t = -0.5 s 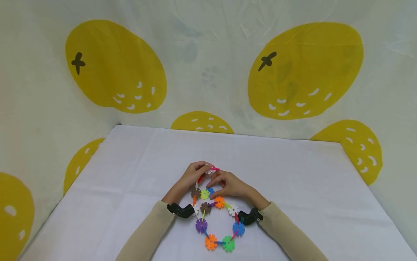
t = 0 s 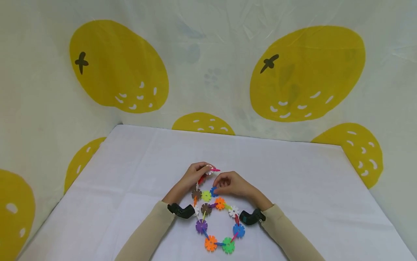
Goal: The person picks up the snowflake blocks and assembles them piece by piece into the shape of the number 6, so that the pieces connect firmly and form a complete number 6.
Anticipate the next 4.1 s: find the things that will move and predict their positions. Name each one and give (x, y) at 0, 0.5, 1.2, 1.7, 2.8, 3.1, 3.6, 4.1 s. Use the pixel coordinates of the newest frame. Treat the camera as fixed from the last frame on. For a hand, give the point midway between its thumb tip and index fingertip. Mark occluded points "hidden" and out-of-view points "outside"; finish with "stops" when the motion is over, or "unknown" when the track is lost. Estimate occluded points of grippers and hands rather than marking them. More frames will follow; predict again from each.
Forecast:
blue snowflake block: (214, 191) (221, 181) (224, 173) stops
right hand: (218, 190) (225, 180) (229, 171) (228, 173) (227, 172) (227, 173) (226, 172) (224, 179)

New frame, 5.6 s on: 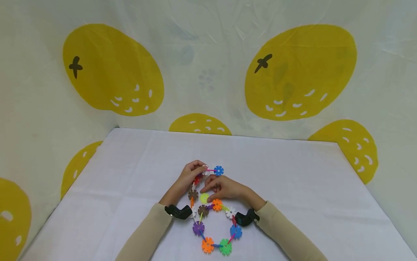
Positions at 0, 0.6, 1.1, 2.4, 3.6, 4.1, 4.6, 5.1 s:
multicolored snowflake block assembly: (203, 210) (204, 210) (204, 210) (204, 210) (207, 212) (207, 213) (208, 214) (214, 200)
blue snowflake block: (219, 170) (218, 170) (217, 169) (219, 167) (218, 169) (218, 172) (218, 172) (230, 161)
yellow-green snowflake block: (205, 198) (210, 195) (219, 186) (227, 169) (225, 171) (224, 174) (223, 174) (236, 163)
left hand: (210, 168) (210, 168) (210, 167) (211, 168) (221, 169) (220, 173) (220, 172) (214, 162)
right hand: (208, 198) (215, 194) (224, 185) (232, 171) (230, 174) (229, 176) (229, 176) (240, 165)

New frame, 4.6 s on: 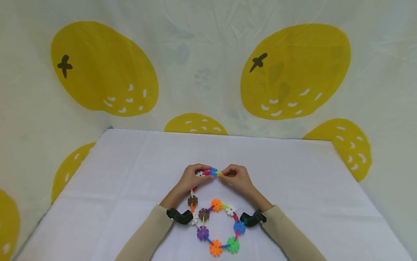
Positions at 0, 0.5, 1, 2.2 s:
multicolored snowflake block assembly: (204, 215) (211, 201) (221, 179) (219, 172)
blue snowflake block: (214, 173) (226, 161) (247, 152) (245, 156)
yellow-green snowflake block: (220, 174) (232, 163) (251, 155) (248, 160)
left hand: (216, 173) (210, 163) (217, 171) (221, 180)
right hand: (225, 176) (236, 165) (255, 157) (256, 168)

